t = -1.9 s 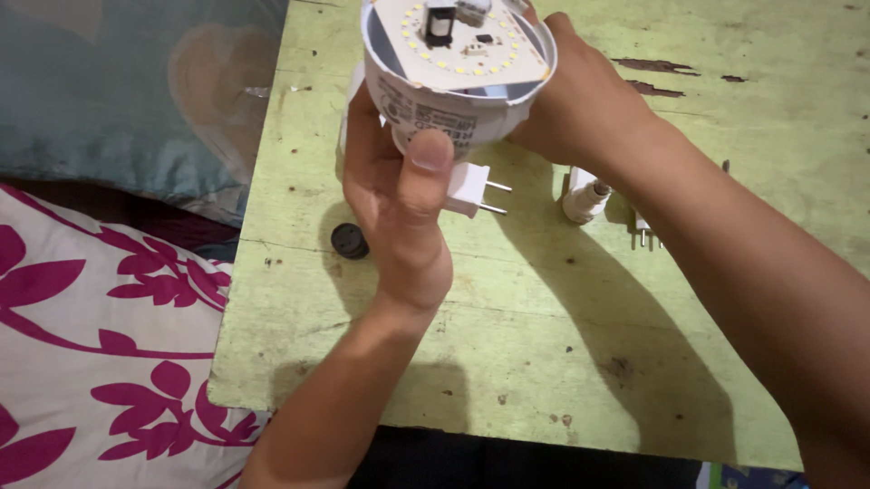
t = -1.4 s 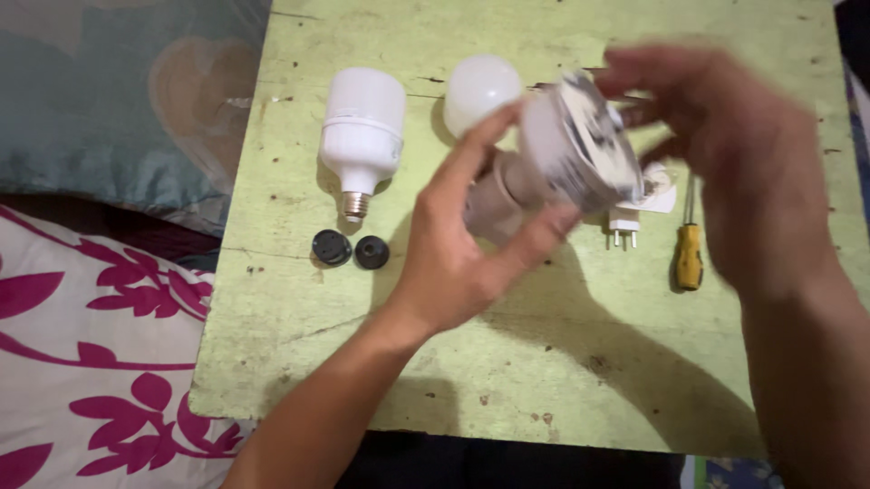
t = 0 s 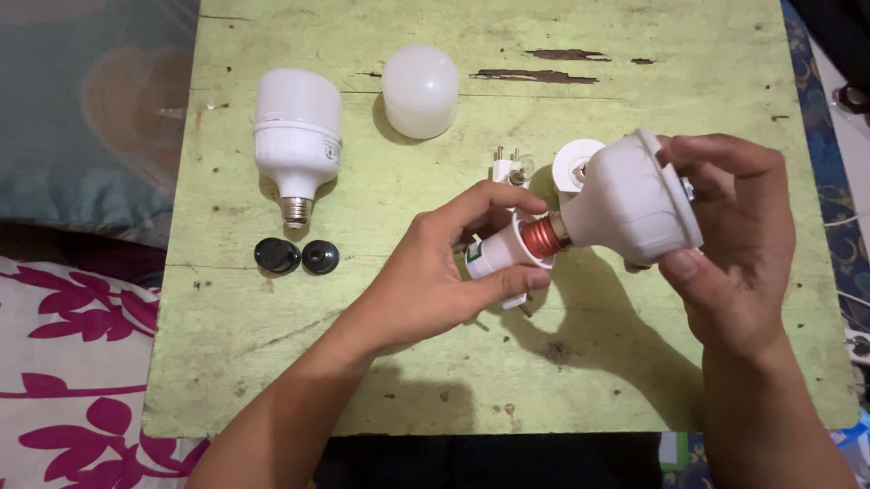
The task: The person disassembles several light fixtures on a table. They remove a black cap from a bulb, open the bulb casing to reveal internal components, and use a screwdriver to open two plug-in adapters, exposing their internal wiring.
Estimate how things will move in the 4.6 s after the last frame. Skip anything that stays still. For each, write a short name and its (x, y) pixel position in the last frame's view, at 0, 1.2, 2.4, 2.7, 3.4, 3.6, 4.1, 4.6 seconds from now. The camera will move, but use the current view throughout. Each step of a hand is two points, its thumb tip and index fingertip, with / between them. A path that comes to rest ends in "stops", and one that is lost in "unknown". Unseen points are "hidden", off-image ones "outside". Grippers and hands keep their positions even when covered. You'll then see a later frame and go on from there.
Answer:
white bulb body with exposed LED board: (628, 200) (606, 212) (601, 238) (600, 238) (616, 252) (611, 252) (620, 261) (621, 265)
white plug-in bulb socket adapter: (503, 258) (497, 258) (504, 283) (502, 280) (507, 280) (512, 282) (515, 286) (515, 289)
copper-red threaded socket sleeve: (538, 238) (518, 235) (523, 271) (519, 268) (524, 262) (525, 266) stops
left hand: (545, 288)/(543, 212) (552, 285)/(544, 215) (545, 301)/(528, 257) (542, 301)/(530, 256) (536, 286)/(515, 243) stops
right hand: (667, 257)/(695, 152) (635, 274)/(692, 189) (649, 296)/(700, 178) (656, 297)/(703, 182) (616, 312)/(651, 192) (654, 310)/(652, 166) (642, 340)/(647, 181) (649, 324)/(631, 180)

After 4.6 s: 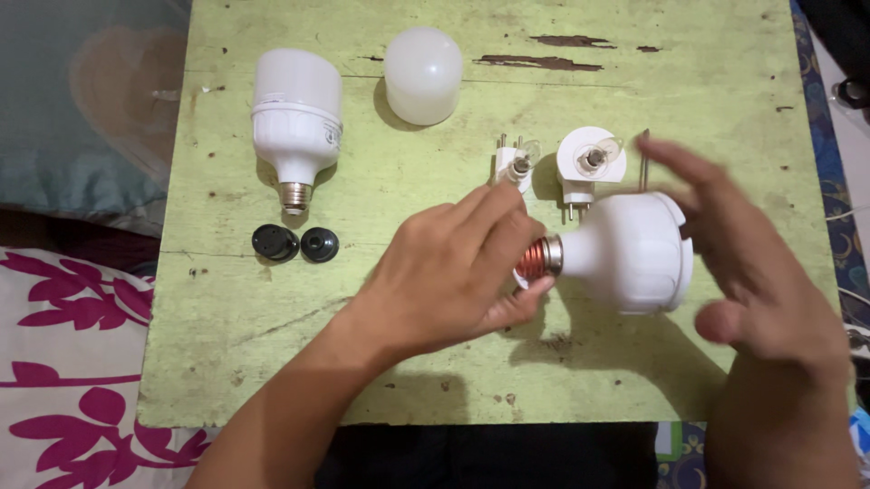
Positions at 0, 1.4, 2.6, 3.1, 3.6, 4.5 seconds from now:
white bulb body with exposed LED board: (625, 253) (715, 225) (421, 117) (408, 151) (400, 148) (426, 150)
white plug-in bulb socket adapter: (518, 277) (495, 261) (279, 198) (276, 198) (297, 193) (479, 229)
copper-red threaded socket sleeve: (531, 259) (510, 243) (278, 162) (273, 160) (295, 156) (499, 229)
left hand: (546, 277)/(518, 234) (532, 263)/(503, 221) (323, 169)/(264, 140) (319, 165)/(260, 136) (343, 162)/(284, 135) (492, 259)/(505, 201)
right hand: (654, 312)/(637, 166) (684, 298)/(747, 170) (433, 171)/(417, 73) (426, 198)/(392, 100) (411, 196)/(367, 69) (502, 245)/(534, 194)

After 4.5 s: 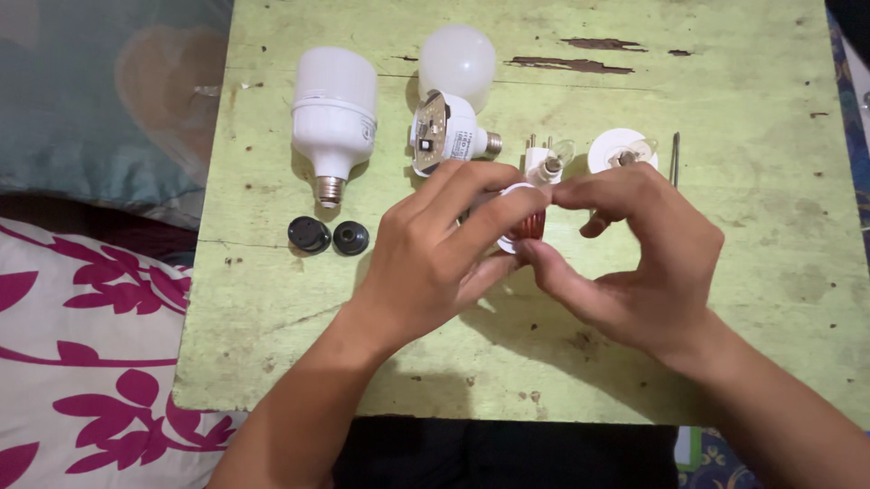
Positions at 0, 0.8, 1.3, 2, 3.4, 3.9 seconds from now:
white plug-in bulb socket adapter: (508, 224) (357, 148) (423, 149) (536, 213) (510, 250) (515, 250)
copper-red threaded socket sleeve: (529, 224) (439, 240) (433, 214) hidden hidden hidden
yellow-handled screwdriver: (674, 163) (674, 163) (674, 163) (674, 163) (697, 304) (664, 339)
left hand: (520, 255)/(538, 196) (410, 164)/(305, 111) (466, 174)/(395, 112) (546, 261)/(538, 158) (489, 187)/(533, 192) (481, 194)/(542, 231)
right hand: (531, 241)/(567, 189) (449, 263)/(442, 231) (453, 253)/(448, 199) (693, 182)/(731, 177) (736, 347)/(765, 292) (679, 347)/(705, 325)

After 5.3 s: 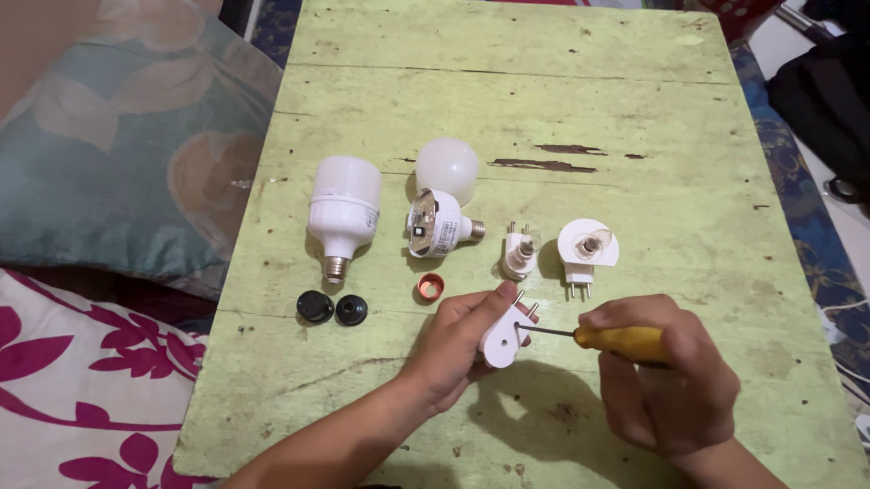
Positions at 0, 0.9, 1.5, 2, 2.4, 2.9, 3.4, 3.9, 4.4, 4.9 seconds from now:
yellow-handled screwdriver: (605, 340) (608, 337) (604, 335) (594, 356) (604, 359) (621, 390) (591, 380) (597, 353) (609, 320) (597, 366)
right hand: (613, 343)/(679, 332) (605, 350)/(683, 321) (621, 349)/(685, 322) (653, 381)/(619, 316) (679, 370)/(608, 331) (700, 410)/(628, 371) (648, 405)/(612, 366) (685, 365)/(597, 332) (647, 337)/(711, 313) (579, 376)/(668, 379)

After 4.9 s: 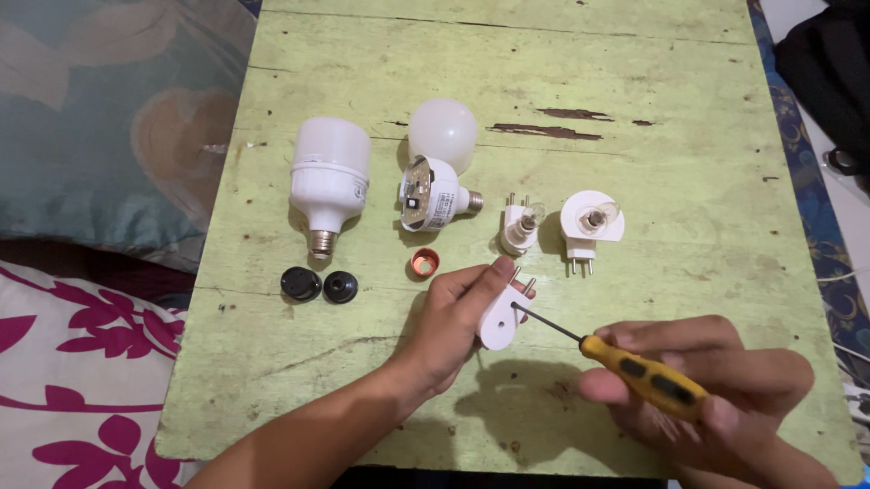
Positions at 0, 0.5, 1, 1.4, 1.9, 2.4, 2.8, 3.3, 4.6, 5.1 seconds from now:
yellow-handled screwdriver: (614, 360) (610, 342) (608, 364) (614, 343) (622, 321) (606, 358) (613, 350) (636, 331) (614, 327) (623, 298)
right hand: (589, 367)/(695, 376) (602, 365)/(697, 369) (586, 393)/(660, 392) (627, 353)/(672, 328) (617, 320)/(723, 318) (590, 366)/(684, 366) (595, 370)/(701, 374) (635, 330)/(765, 332) (621, 341)/(726, 344) (629, 310)/(730, 280)

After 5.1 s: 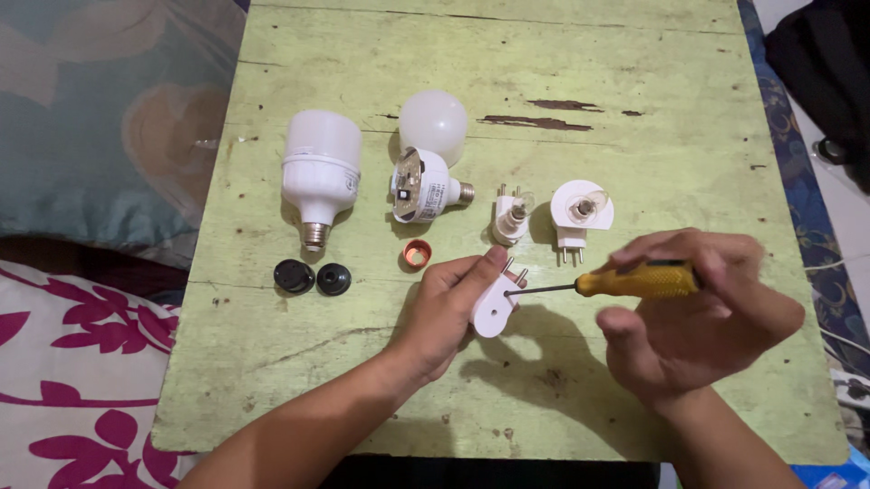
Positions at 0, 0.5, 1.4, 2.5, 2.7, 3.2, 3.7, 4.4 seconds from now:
yellow-handled screwdriver: (609, 283) (578, 339) (594, 295) (606, 294) (607, 308) (602, 305) (596, 319) (600, 315)
right hand: (615, 294)/(712, 262) (568, 343)/(654, 352) (609, 310)/(683, 291) (615, 300)/(699, 285) (606, 313)/(704, 310) (620, 319)/(700, 306) (605, 329)/(677, 317) (598, 320)/(672, 318)

